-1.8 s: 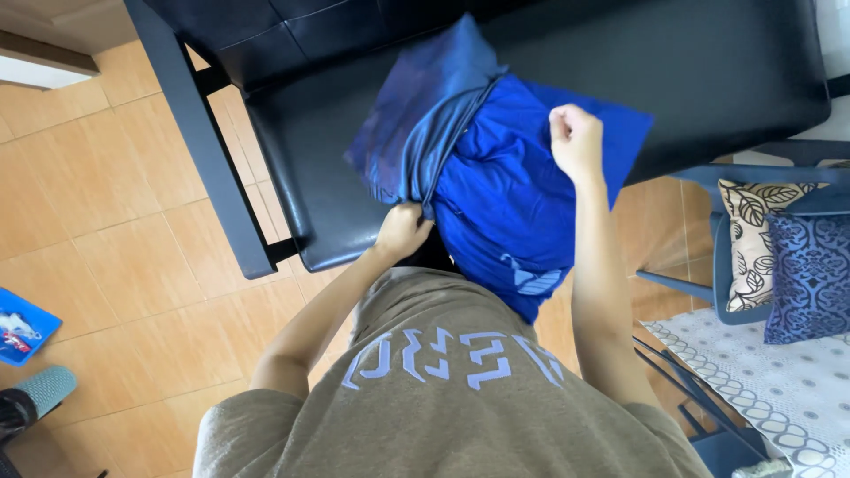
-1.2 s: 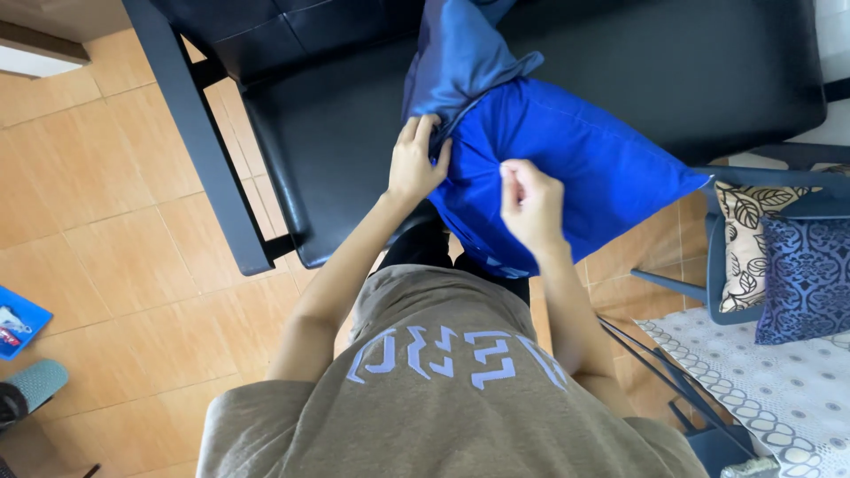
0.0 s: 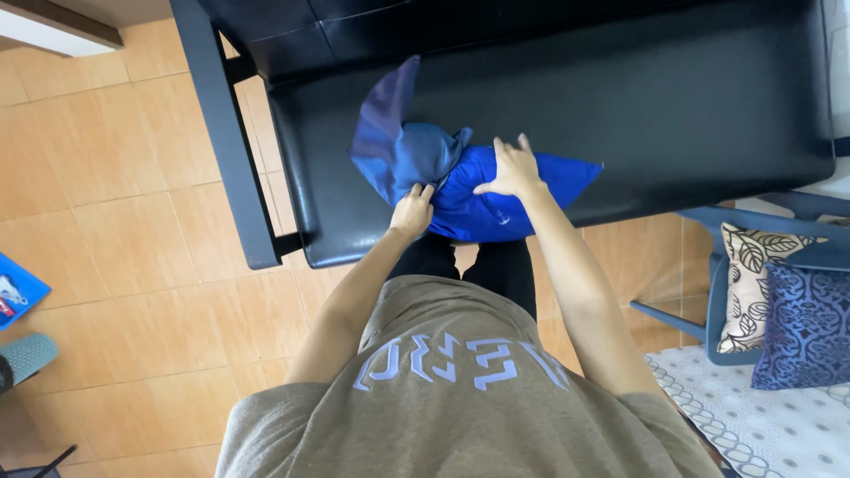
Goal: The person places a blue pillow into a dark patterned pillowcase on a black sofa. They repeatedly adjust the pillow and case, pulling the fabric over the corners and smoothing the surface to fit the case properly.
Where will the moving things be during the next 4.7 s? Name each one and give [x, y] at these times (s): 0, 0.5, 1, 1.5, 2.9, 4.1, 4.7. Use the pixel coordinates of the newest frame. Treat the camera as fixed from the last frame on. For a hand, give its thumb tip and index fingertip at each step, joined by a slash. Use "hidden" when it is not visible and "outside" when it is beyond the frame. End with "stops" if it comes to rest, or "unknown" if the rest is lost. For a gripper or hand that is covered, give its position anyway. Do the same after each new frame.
bright blue sailboat pillow: [505, 195] [479, 207] [491, 222] [580, 214] [534, 248] [518, 239] [498, 247]
dark floral patterned pillowcase: [405, 139] [490, 83] [462, 89] [514, 88] [526, 95] [510, 120] [468, 120]
left hand: [430, 206]/[432, 188] [442, 130]/[442, 120] [476, 193]/[469, 189] [495, 182]/[493, 165] [538, 169]/[551, 114] [448, 181]/[438, 148] [503, 181]/[509, 165]
right hand: [475, 195]/[498, 135] [481, 196]/[518, 149] [510, 159]/[539, 148] [476, 240]/[481, 208] [565, 194]/[622, 110] [571, 178]/[590, 173] [485, 204]/[499, 188]

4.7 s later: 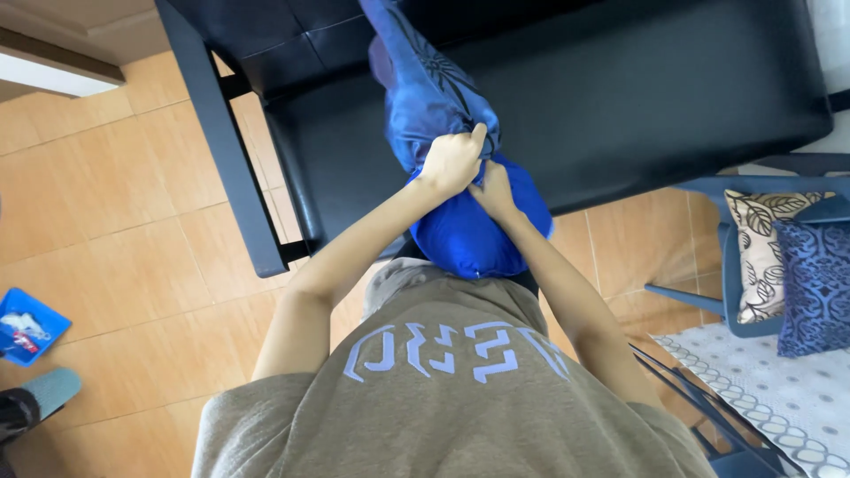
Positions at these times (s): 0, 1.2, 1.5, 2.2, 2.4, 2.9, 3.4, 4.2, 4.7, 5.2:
bright blue sailboat pillow: [478, 219] [497, 222] [491, 215] [515, 192] [489, 192] [474, 205] [469, 208] [468, 219] [473, 220] [479, 225]
dark floral patterned pillowcase: [436, 96] [492, 76] [497, 78] [482, 37] [490, 38] [488, 56] [454, 78] [454, 83] [434, 101] [428, 107]
left hand: [474, 151]/[478, 134] [433, 167]/[458, 139] [404, 150]/[414, 118] [479, 123]/[485, 95] [464, 117]/[469, 91] [445, 124]/[449, 118] [467, 148]/[453, 142] [443, 151]/[432, 137] [443, 174]/[444, 149] [445, 211]/[435, 165]
right hand: [463, 180]/[475, 163] [579, 120]/[568, 112] [576, 156]/[564, 146] [500, 136]/[520, 113] [489, 144]/[507, 119] [471, 145]/[476, 131] [487, 136]/[500, 115] [451, 154]/[460, 157] [487, 147]/[473, 155] [474, 167]/[462, 150]

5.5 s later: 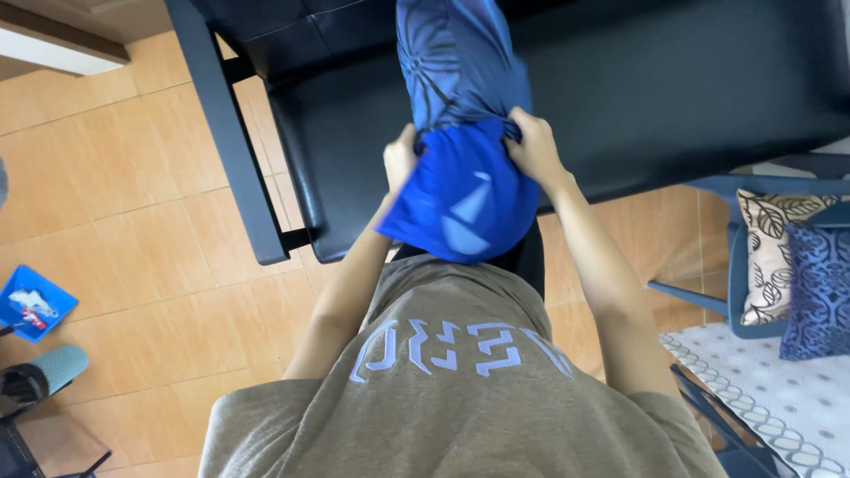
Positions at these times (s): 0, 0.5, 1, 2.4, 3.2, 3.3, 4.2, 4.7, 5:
bright blue sailboat pillow: [465, 190] [477, 221] [492, 242] [493, 241] [514, 228] [510, 231] [497, 203] [477, 210] [480, 210]
dark floral patterned pillowcase: [461, 64] [457, 118] [463, 115] [540, 109] [534, 100] [526, 94] [573, 82] [475, 99] [470, 127]
left hand: [439, 174]/[431, 155] [400, 172]/[409, 155] [484, 182]/[487, 169] [534, 192]/[533, 189] [567, 180]/[540, 108] [568, 174]/[553, 101] [503, 111]/[502, 104] [396, 171]/[385, 153] [406, 175]/[398, 169]
right hand: [506, 141]/[506, 127] [494, 166]/[496, 154] [519, 185]/[523, 179] [593, 186]/[607, 159] [591, 158]/[589, 148] [576, 153]/[581, 151] [570, 160]/[568, 144] [558, 171]/[558, 162] [556, 184]/[558, 175]

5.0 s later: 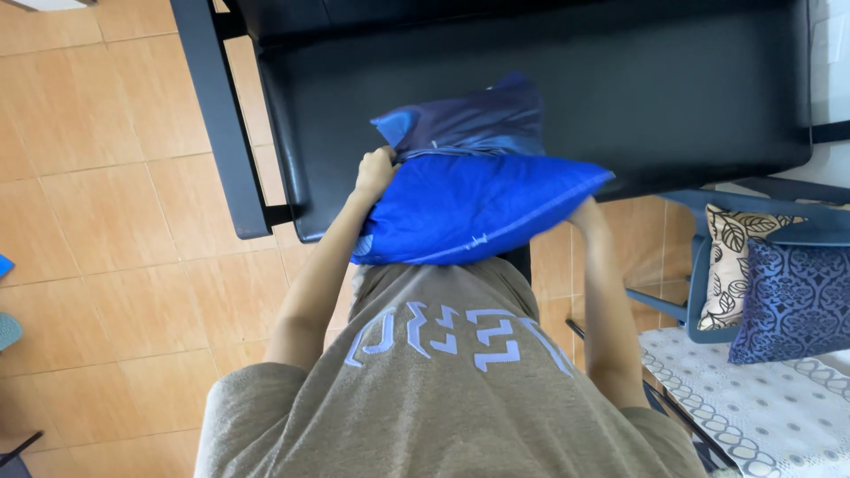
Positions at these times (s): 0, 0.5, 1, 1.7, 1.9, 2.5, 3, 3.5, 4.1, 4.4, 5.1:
bright blue sailboat pillow: [471, 206] [554, 217] [519, 217] [515, 212] [505, 215] [446, 154] [575, 140] [500, 178] [510, 205] [498, 195] [488, 199]
dark floral patterned pillowcase: [467, 122] [569, 106] [482, 99] [510, 75] [461, 88] [496, 63] [618, 28] [520, 69] [471, 135] [438, 93] [498, 70]
left hand: [400, 166]/[392, 159] [467, 134]/[460, 137] [487, 141]/[478, 143] [499, 117]/[510, 98] [466, 153]/[466, 143] [518, 159]/[522, 148] [503, 105]/[499, 27] [457, 114]/[455, 109] [489, 151]/[484, 143] [497, 125]/[497, 118] [430, 144]/[410, 120]
right hand: [548, 185]/[550, 177] [693, 197]/[674, 170] [676, 171]/[663, 140] [549, 182]/[561, 189] [533, 180]/[549, 185] [508, 138]/[524, 138] [578, 120]/[579, 112] [594, 123]/[605, 108] [589, 113]/[607, 88] [513, 125]/[511, 101] [561, 147]/[555, 114]

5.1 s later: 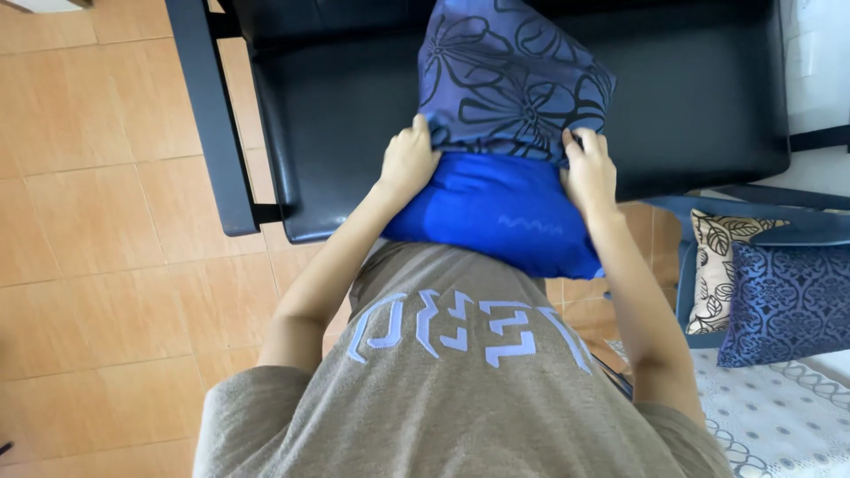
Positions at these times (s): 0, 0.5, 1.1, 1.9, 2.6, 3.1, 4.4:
bright blue sailboat pillow: [494, 210] [485, 193] [472, 184] [491, 184] [469, 166] [451, 166] [470, 185]
dark floral patterned pillowcase: [511, 82] [447, 92] [405, 121] [432, 78] [379, 62] [346, 75] [371, 107]
left hand: [438, 151]/[420, 126] [439, 134]/[424, 112] [424, 136]/[411, 121] [431, 140]/[396, 98] [420, 117]/[412, 92] [400, 116]/[393, 81] [428, 153]/[429, 133]
right hand: [568, 162]/[564, 129] [466, 218]/[459, 149] [448, 147]/[451, 138] [460, 151]/[472, 136] [445, 205]/[438, 145] [455, 175]/[456, 146] [452, 162]/[459, 141]

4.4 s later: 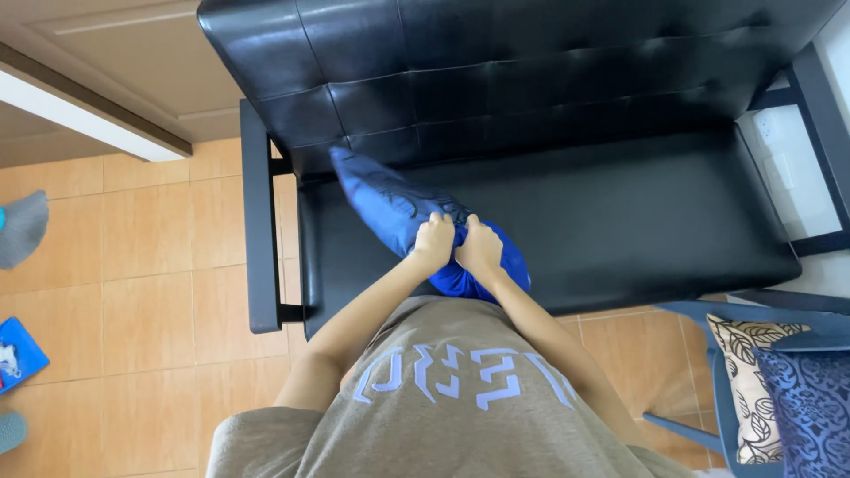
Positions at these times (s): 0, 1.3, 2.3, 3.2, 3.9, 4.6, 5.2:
bright blue sailboat pillow: [481, 266] [484, 246] [484, 274] [478, 191] [465, 205] [473, 274] [506, 305]
dark floral patterned pillowcase: [396, 206] [480, 186] [567, 235] [651, 150] [532, 144] [471, 201] [505, 204]
left hand: [443, 242]/[444, 225] [408, 224]/[407, 214] [505, 331]/[511, 247] [499, 157]/[481, 162] [460, 196]/[450, 159] [404, 264]/[406, 237] [472, 319]/[454, 264]
right hand: [464, 246]/[468, 228] [553, 216]/[538, 229] [567, 213]/[560, 203] [500, 227]/[508, 194] [536, 199]/[537, 209] [491, 227]/[497, 224] [459, 257]/[461, 254]

